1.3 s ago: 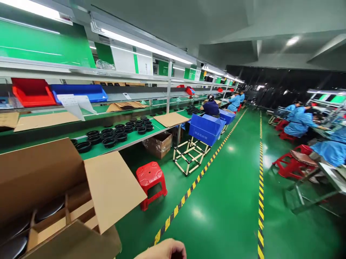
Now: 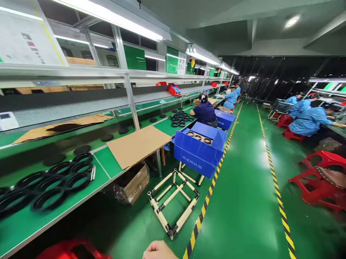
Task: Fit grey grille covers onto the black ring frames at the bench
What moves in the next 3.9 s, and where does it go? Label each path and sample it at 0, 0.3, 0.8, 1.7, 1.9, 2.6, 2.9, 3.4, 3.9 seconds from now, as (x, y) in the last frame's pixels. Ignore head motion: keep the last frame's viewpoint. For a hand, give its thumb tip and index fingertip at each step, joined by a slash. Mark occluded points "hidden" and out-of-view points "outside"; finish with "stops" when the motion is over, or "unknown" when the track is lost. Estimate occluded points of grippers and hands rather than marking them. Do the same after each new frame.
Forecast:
grey round grille cover: hidden hidden outside outside outside outside outside (1, 161) (17, 164)
right hand: (140, 258)/outside (146, 241)/(154, 246) (36, 243)/(46, 245) unknown

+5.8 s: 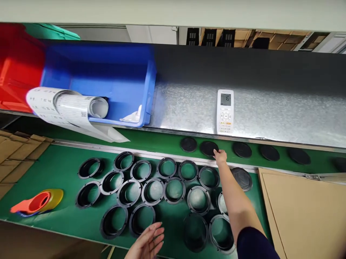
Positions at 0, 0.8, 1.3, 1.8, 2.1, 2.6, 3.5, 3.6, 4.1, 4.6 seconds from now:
grey round grille cover: (209, 149) (216, 257) outside outside outside (235, 200) stops
grey round grille cover: (188, 144) (188, 144) (188, 144) (188, 144) (188, 144) (188, 144) (172, 145) (164, 153) (171, 222) outside
left hand: (153, 227)/(159, 223) outside/(217, 243) outside outside outside (185, 251)/(188, 240) (137, 228)/(145, 222) (138, 215)/(146, 208) (157, 206)/(175, 203) outside/(218, 241)
right hand: (212, 145)/(214, 148) outside/(224, 241) outside outside outside/(203, 254) (221, 203)/(239, 190) (175, 143)/(176, 147) (165, 153)/(170, 158) (185, 218)/(182, 209) outside/(218, 253)

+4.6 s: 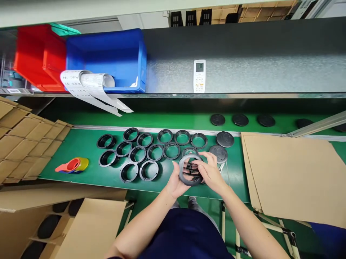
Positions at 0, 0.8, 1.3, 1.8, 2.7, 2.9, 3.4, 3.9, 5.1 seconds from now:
grey round grille cover: (191, 170) (188, 170) (183, 159) (186, 153) (192, 150) (198, 139) (200, 136) (203, 138) (203, 138)
grey round grille cover: (217, 119) (217, 119) (217, 119) (217, 119) (217, 119) (217, 119) (217, 119) (205, 117) (199, 184)
left hand: (174, 161)/(192, 156) (175, 162)/(192, 162) (168, 151)/(186, 151) (169, 143)/(186, 143) (178, 147)/(190, 151) (176, 152)/(184, 154) (170, 163)/(173, 164) (170, 159)/(174, 160) (188, 169)/(200, 167)
right hand: (199, 165)/(193, 163) (192, 187)/(188, 171) (190, 158)/(186, 153) (192, 147)/(187, 149) (188, 156)/(192, 137) (192, 143)/(198, 130) (194, 134)/(197, 126) (207, 114)/(209, 117) (213, 175)/(201, 174)

